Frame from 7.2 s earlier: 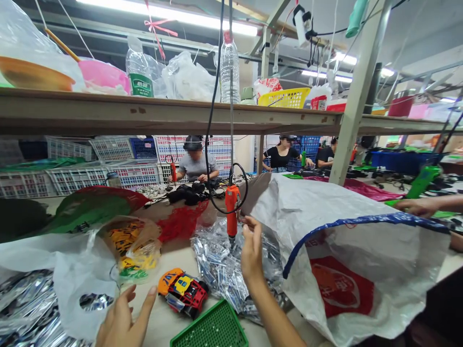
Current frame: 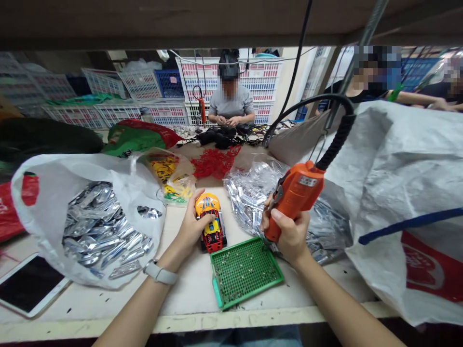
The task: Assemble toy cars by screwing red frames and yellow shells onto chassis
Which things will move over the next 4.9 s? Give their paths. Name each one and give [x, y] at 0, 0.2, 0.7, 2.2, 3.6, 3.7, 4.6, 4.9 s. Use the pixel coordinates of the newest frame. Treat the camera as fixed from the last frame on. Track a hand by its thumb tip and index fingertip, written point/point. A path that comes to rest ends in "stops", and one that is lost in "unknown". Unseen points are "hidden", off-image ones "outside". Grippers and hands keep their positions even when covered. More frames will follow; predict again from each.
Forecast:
orange electric screwdriver: [292, 200] [292, 200] [294, 202] [280, 206] [296, 209] [300, 212] [311, 210] [310, 210]
left hand: [214, 214]/[205, 190] [210, 204]/[206, 192] [207, 201]/[205, 192] [204, 201]/[204, 197] [206, 201]/[207, 203] stops
right hand: [269, 210]/[266, 215] [269, 210]/[266, 212] [270, 213]/[265, 212] [263, 207]/[256, 207] [276, 210]/[275, 205] [278, 210]/[275, 205] [284, 216]/[280, 208] [282, 216]/[277, 208]

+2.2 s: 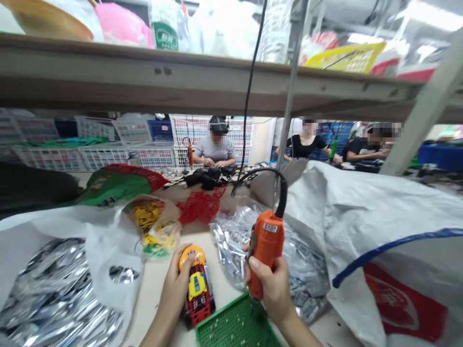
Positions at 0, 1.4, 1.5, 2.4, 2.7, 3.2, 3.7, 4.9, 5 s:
orange electric screwdriver: [265, 254] [279, 256] [282, 258] [290, 256] [289, 257] [301, 224] [235, 209] [235, 215] [235, 216]
yellow and red toy car: [196, 284] [193, 286] [194, 290] [195, 284] [194, 285] [192, 285] [190, 284] [181, 292] [180, 294]
left hand: [191, 252]/[190, 247] [193, 253]/[194, 254] [194, 252]/[194, 254] [194, 253]/[193, 252] [194, 253]/[193, 251] [198, 254]/[191, 252] [197, 255]/[192, 254] [188, 252]/[181, 260] [187, 253]/[179, 261]
right hand: [249, 257]/[243, 255] [262, 259]/[260, 251] [263, 258]/[261, 252] [269, 264]/[265, 255] [267, 265]/[263, 256] [265, 233]/[257, 221] [214, 213]/[214, 211] [210, 224]/[209, 217] [211, 225]/[209, 218]

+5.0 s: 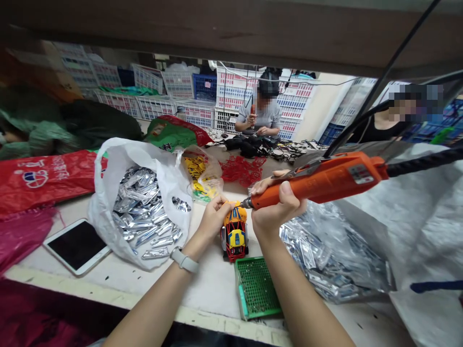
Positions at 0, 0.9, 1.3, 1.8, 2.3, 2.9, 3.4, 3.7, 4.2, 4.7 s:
orange electric screwdriver: [315, 182] [319, 182] [313, 180] [312, 181] [300, 185] [314, 177] [370, 240] [374, 246] [367, 246] [427, 248]
right hand: [280, 185]/[277, 177] [281, 185]/[278, 176] [276, 183]/[274, 178] [273, 182]/[270, 178] [258, 186]/[257, 184] [277, 179]/[271, 179] [335, 243]/[324, 233] [333, 246]/[325, 237] [328, 244]/[320, 236] [362, 246]/[349, 232]

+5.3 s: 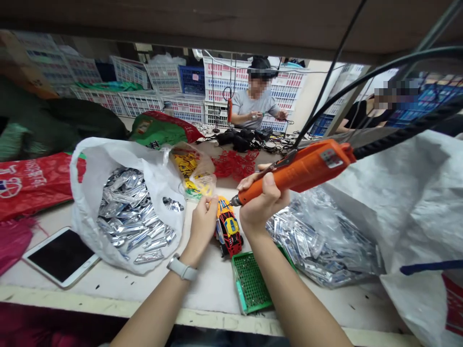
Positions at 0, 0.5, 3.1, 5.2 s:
orange electric screwdriver: [293, 174] [276, 174] hidden [326, 176]
yellow and red toy car: [229, 227] [227, 229] [251, 216] hidden
left hand: [216, 195]/[215, 207] [215, 196]/[216, 206] [196, 191]/[196, 195] [211, 230]/[208, 216]
right hand: [264, 174]/[260, 170] [248, 176]/[243, 177] [253, 202]/[228, 204] [254, 211]/[228, 216]

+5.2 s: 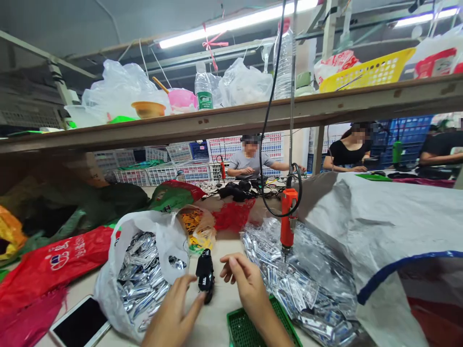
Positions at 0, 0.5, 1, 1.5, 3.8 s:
black toy car chassis: [205, 274] [219, 248] [225, 245] [223, 244] [206, 237]
left hand: [207, 283]/[207, 271] [221, 257]/[218, 235] [226, 248]/[222, 237] [228, 245]/[214, 232] [214, 236]/[198, 232]
right hand: [231, 256]/[217, 265] [296, 255]/[292, 260] [234, 235]/[233, 235] [242, 222]/[244, 221] [255, 260]/[259, 242]

